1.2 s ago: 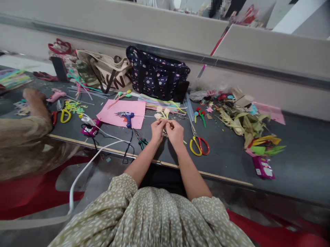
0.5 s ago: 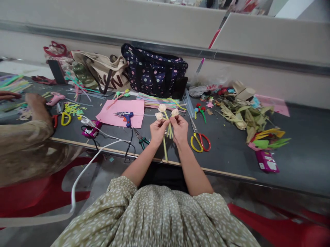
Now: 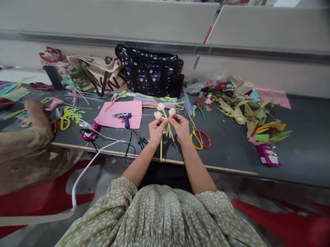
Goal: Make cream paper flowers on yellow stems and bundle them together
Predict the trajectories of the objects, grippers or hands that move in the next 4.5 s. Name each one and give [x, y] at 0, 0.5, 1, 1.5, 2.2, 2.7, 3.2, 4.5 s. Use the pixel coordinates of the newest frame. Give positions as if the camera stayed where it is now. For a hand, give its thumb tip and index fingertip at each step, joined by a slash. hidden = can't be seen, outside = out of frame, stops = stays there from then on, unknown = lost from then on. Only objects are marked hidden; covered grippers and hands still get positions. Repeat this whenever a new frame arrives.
bunch of cream paper flowers on yellow stems: [166, 121] [162, 119] [165, 120] [168, 120] [171, 116] [169, 114] [167, 112] [169, 114]
left hand: [168, 120]/[167, 124] [166, 118]/[164, 120] [170, 121]/[167, 124] [172, 121]/[168, 123] [172, 120]/[171, 119] [170, 116]/[169, 116] [169, 113]/[168, 115] [170, 115]/[170, 117]
right hand: [169, 118]/[170, 120] [169, 125]/[167, 121] [169, 127]/[166, 125] [174, 124]/[172, 125] [176, 119]/[175, 121] [171, 116]/[172, 118] [170, 115]/[170, 115] [172, 113]/[173, 114]

